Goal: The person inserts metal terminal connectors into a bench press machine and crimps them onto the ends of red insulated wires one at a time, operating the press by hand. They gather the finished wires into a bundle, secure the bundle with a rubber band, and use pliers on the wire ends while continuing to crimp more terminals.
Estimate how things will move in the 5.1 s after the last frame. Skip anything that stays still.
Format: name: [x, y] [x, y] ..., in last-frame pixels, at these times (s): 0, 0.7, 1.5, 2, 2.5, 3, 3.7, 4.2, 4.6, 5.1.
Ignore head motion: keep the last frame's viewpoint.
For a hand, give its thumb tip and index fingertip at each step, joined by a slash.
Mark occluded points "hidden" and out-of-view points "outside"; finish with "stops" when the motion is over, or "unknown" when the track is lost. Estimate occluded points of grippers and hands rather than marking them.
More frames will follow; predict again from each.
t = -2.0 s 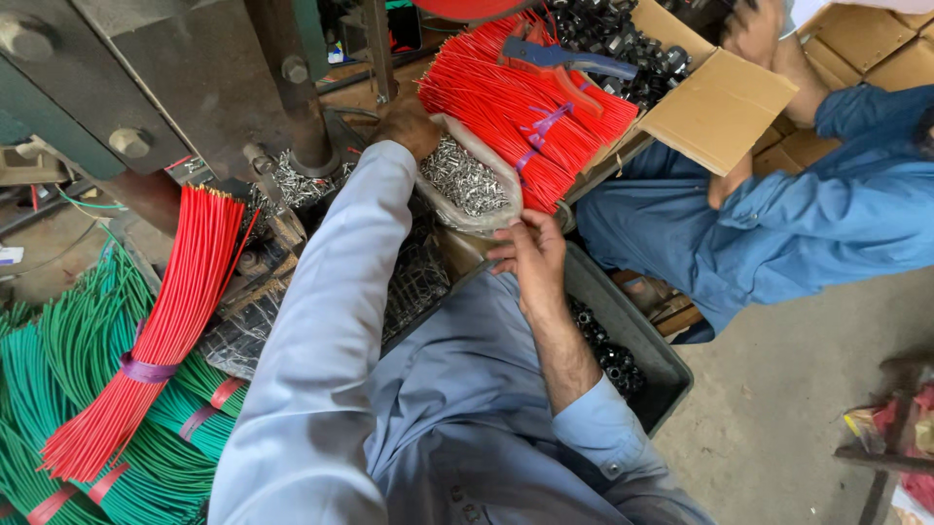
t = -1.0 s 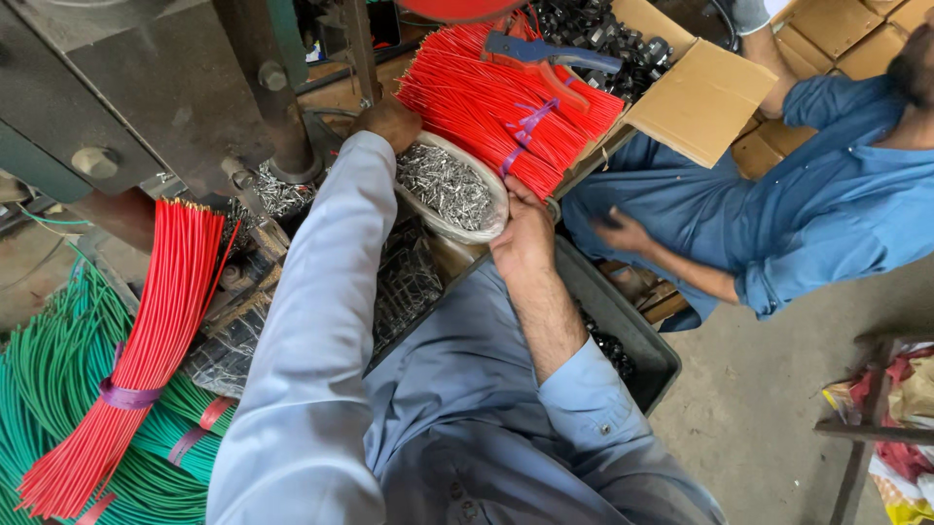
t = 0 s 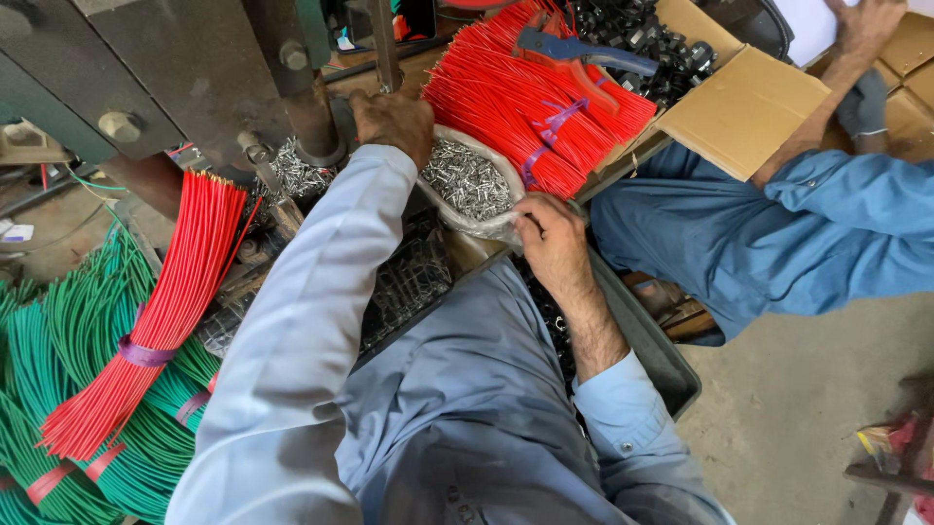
plastic bag of metal terminals: [470, 182] [438, 158] [426, 152] stops
slim bundle of red wires with purple tie: [161, 321] [161, 321] [161, 321] [185, 284] [170, 284] [160, 366] [215, 354] [204, 351] [203, 345] [197, 322]
left hand: [417, 123]/[419, 111] [359, 95]/[354, 71] [233, 315]/[154, 235] [230, 299]/[189, 226] [220, 295]/[188, 245] [295, 337]/[227, 279] [341, 380]/[348, 340] [342, 359]/[351, 313] [337, 345]/[338, 309] [318, 312]/[307, 289]
right hand: [520, 216]/[518, 205] [475, 208]/[475, 178] [484, 263]/[470, 258] [422, 312]/[406, 312] [376, 342]/[355, 339] [270, 279]/[267, 208] [276, 386]/[230, 264] [282, 391]/[239, 262] [279, 390]/[258, 274] [385, 238]/[364, 198]

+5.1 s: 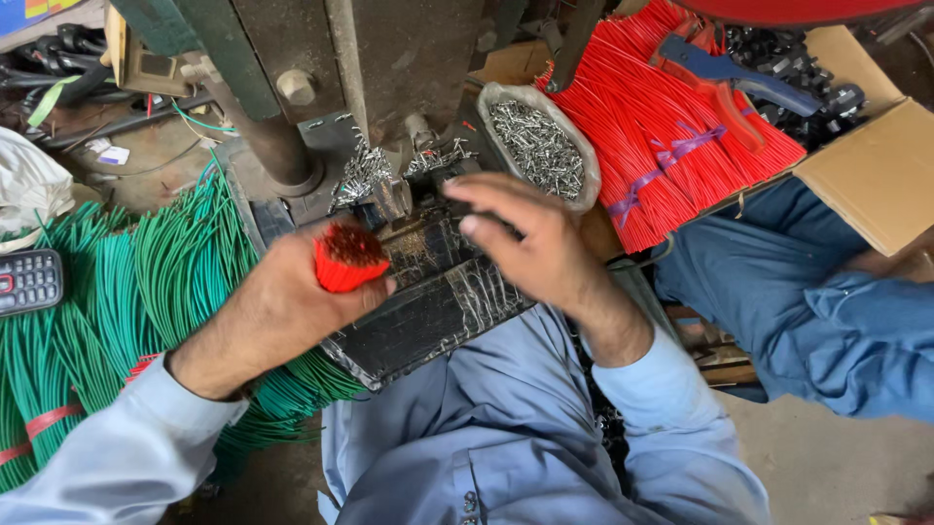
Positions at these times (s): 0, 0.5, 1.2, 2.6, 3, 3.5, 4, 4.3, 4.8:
slim bundle of red wires with purple tie: [299, 299] [297, 281] [313, 258] [325, 251] stops
left hand: [388, 295]/[379, 268] [374, 246]/[376, 238] [381, 220]/[378, 195] [393, 214]/[393, 209] [396, 210]/[397, 201] stops
right hand: [469, 232]/[457, 187] [551, 166]/[536, 154] [516, 247]/[503, 234] [488, 189]/[473, 182] [444, 196]/[444, 192] [446, 198]/[450, 200] [503, 215]/[495, 202] [483, 226]/[483, 214] [485, 194]/[482, 184]

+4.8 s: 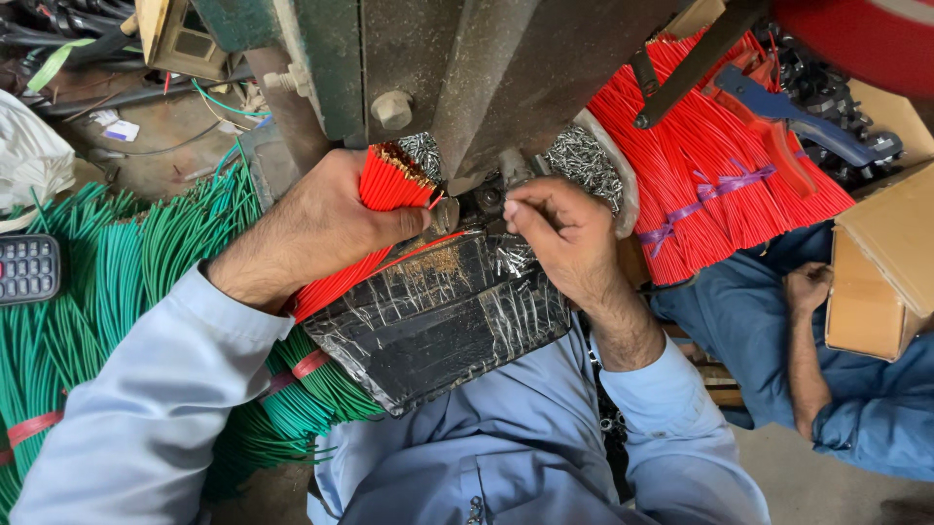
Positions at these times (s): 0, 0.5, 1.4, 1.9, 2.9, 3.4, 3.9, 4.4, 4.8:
right hand: [512, 207]/[511, 196] [477, 195]/[473, 192] [481, 223]/[475, 213] [529, 235]/[523, 224] [467, 199]/[469, 197] [469, 200]/[471, 200] [504, 240]/[498, 227] [510, 225]/[510, 217] [483, 195]/[478, 186]

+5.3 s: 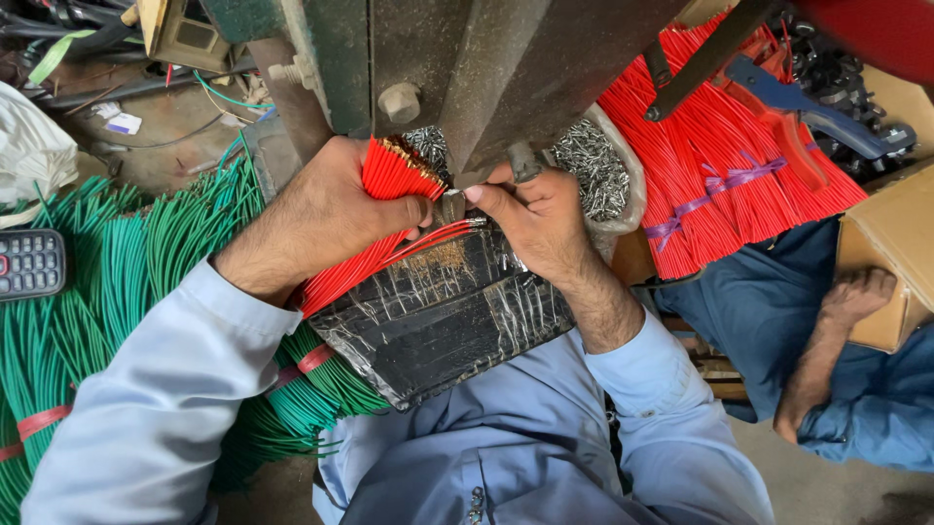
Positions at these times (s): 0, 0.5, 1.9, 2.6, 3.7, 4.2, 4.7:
right hand: [475, 192]/[477, 190] [472, 194]/[474, 196] [529, 241]/[528, 231] [516, 190]/[513, 180] [495, 222]/[490, 210] [506, 196]/[499, 187] [474, 197]/[479, 200]

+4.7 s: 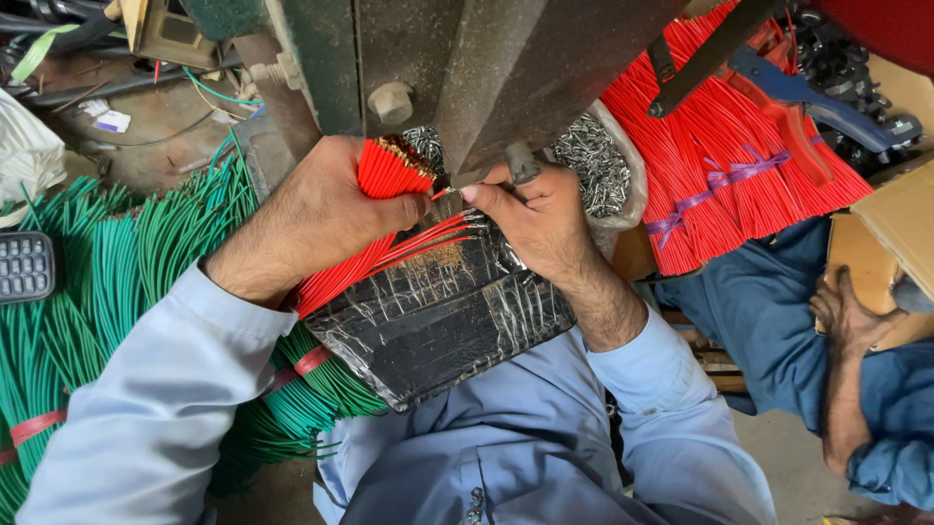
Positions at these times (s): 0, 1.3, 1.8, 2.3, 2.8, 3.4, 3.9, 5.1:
right hand: [472, 192]/[477, 196] [497, 191]/[489, 182] [473, 191]/[471, 189] [483, 209]/[478, 199] [521, 227]/[525, 218] [471, 189]/[480, 194] [489, 219]/[483, 207] [474, 190]/[479, 193]

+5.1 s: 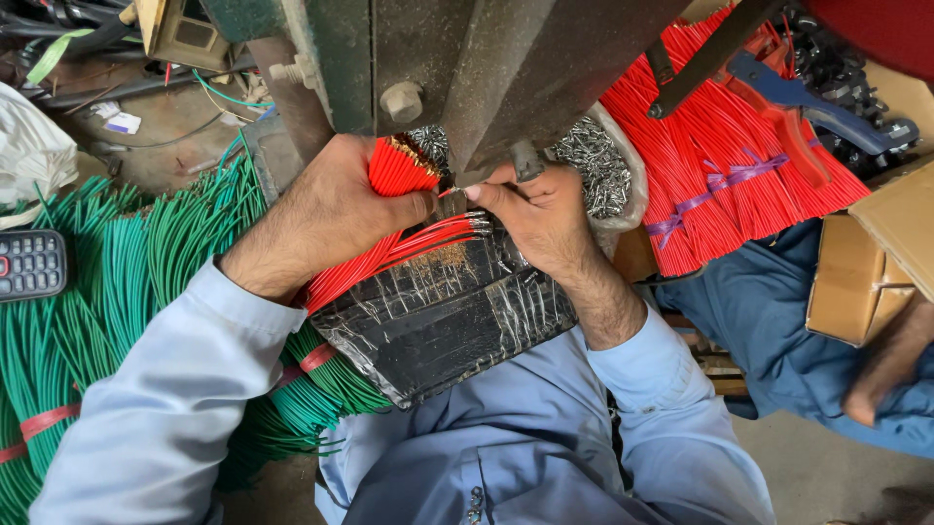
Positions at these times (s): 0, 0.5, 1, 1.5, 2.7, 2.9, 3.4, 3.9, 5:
right hand: [476, 193]/[481, 196] [533, 231]/[525, 218] [543, 219]/[533, 205] [476, 191]/[479, 194] [509, 194]/[503, 190] [486, 192]/[482, 185] [470, 194]/[474, 195] [470, 196]/[472, 194] [495, 194]/[491, 185]

